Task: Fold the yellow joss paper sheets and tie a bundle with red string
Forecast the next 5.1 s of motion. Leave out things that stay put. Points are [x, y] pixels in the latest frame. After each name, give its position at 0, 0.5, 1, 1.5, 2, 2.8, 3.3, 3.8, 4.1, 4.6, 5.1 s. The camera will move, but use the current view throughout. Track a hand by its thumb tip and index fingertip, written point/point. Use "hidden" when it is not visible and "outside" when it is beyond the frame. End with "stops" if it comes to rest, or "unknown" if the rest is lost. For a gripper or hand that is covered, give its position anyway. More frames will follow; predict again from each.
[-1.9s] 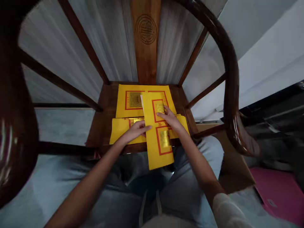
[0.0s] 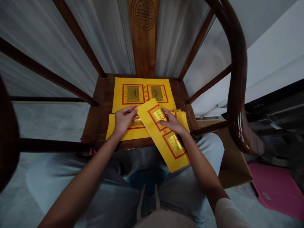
yellow joss paper sheet with gold foil: [163, 133] [164, 140] [162, 141] [163, 141] [163, 141] [164, 141] [162, 140] [161, 141] [158, 138] [155, 137] [147, 127]
left hand: [139, 110]/[137, 107] [141, 112]/[139, 110] [141, 112]/[139, 111] [141, 112]/[139, 111] [141, 112]/[139, 111] [145, 117]/[141, 111] [140, 115]/[140, 106] [146, 122]/[152, 116] [146, 122]/[153, 116] [149, 123]/[157, 113] [139, 112]/[140, 116]
right hand: [158, 121]/[158, 108] [150, 116]/[147, 106] [149, 119]/[147, 109] [149, 120]/[148, 110] [148, 122]/[149, 109] [145, 126]/[148, 109] [146, 122]/[149, 107] [151, 125]/[153, 111] [159, 138]/[161, 122] [163, 128]/[162, 118] [157, 120]/[156, 120]

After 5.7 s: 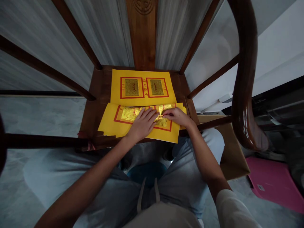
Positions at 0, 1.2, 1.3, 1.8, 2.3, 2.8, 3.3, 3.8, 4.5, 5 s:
left hand: [155, 121]/[159, 114] [152, 120]/[155, 113] [153, 119]/[155, 113] [164, 139]/[166, 133] [163, 137]/[166, 135] [159, 124]/[163, 116] [159, 125]/[161, 113] [156, 122]/[156, 111] [138, 113]/[140, 107] [141, 118]/[141, 108]
right hand: [163, 117]/[161, 119] [170, 119]/[168, 118] [169, 119]/[169, 117] [168, 115]/[167, 112] [167, 116]/[167, 115] [166, 116]/[167, 115] [168, 116]/[165, 114] [162, 126]/[158, 115] [162, 126]/[158, 115] [165, 125]/[159, 116]

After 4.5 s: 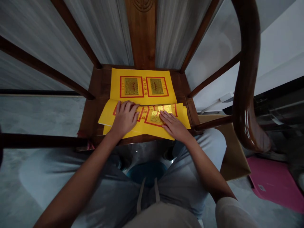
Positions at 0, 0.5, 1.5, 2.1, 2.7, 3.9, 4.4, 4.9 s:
yellow joss paper sheet with gold foil: [142, 118] [144, 120] [149, 121] [147, 121] [155, 109] [149, 124] stops
left hand: [138, 112]/[139, 106] [140, 117]/[141, 107] [135, 120]/[137, 109] [133, 116]/[131, 104] [121, 108]/[120, 107] [138, 120]/[143, 114] [152, 139]/[150, 118] [149, 136]/[149, 125]
right hand: [162, 126]/[157, 115] [165, 125]/[159, 115] [174, 125]/[172, 114] [146, 114]/[142, 109] [158, 100]/[157, 99] [153, 118]/[146, 116] [149, 132]/[145, 118] [153, 135]/[149, 133]

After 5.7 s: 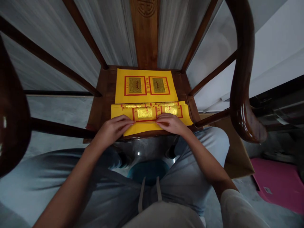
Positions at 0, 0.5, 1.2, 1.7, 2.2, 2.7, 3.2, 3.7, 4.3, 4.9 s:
yellow joss paper sheet with gold foil: [154, 119] [151, 119] [149, 116] [152, 115] [135, 118] stops
yellow joss paper sheet with gold foil: [147, 85] [147, 85] [147, 85] [147, 85] [147, 85] [146, 84] [139, 76] [161, 95] [158, 107] [156, 107]
left hand: [133, 125]/[137, 124] [131, 132]/[133, 133] [146, 119]/[146, 108] [145, 119]/[146, 107] [148, 110]/[151, 104] [149, 113]/[155, 112] [148, 112]/[155, 111] [141, 101]/[142, 101] [144, 106]/[141, 101] [142, 107]/[139, 102]
right hand: [157, 123]/[154, 126] [154, 121]/[149, 118] [156, 123]/[154, 110] [174, 114]/[176, 105] [158, 103]/[155, 95] [159, 103]/[157, 99] [168, 87]/[166, 90] [181, 93]/[178, 98] [176, 110]/[181, 110] [174, 116]/[181, 103]

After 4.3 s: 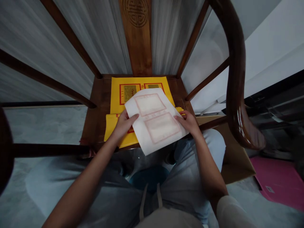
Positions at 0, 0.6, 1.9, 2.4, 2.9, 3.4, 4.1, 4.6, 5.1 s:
yellow joss paper sheet with gold foil: [155, 117] [153, 117] [156, 114] [149, 117] [156, 122] [158, 130] [158, 130] [158, 137] [158, 139]
left hand: [141, 115]/[138, 110] [139, 116]/[136, 111] [132, 111]/[134, 111] [145, 114]/[143, 111] [152, 123]/[151, 114] [139, 108]/[133, 103] [135, 108]/[133, 105] [136, 109]/[134, 108] [137, 110]/[134, 108]
right hand: [174, 116]/[179, 116] [172, 123]/[178, 109] [173, 126]/[174, 117] [151, 155]/[145, 136] [156, 105]/[158, 99] [154, 119]/[152, 110] [154, 119]/[154, 110] [149, 124]/[147, 110] [147, 118]/[145, 108]

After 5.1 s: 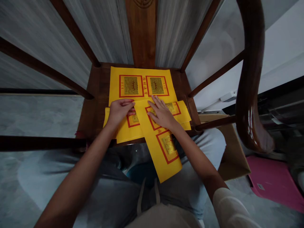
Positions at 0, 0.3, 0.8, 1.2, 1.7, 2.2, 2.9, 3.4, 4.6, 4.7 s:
left hand: [137, 103]/[134, 101] [135, 102]/[134, 102] [138, 104]/[135, 101] [136, 103]/[135, 101] [135, 105]/[133, 101] [147, 117]/[143, 115] [147, 115]/[152, 106] stops
right hand: [148, 113]/[146, 102] [147, 114]/[147, 102] [147, 113]/[148, 102] [147, 113]/[148, 102] [147, 113]/[150, 101] [146, 112]/[153, 99] [150, 111]/[152, 101] [158, 133]/[159, 118] [171, 135]/[170, 133] [168, 136]/[168, 141]

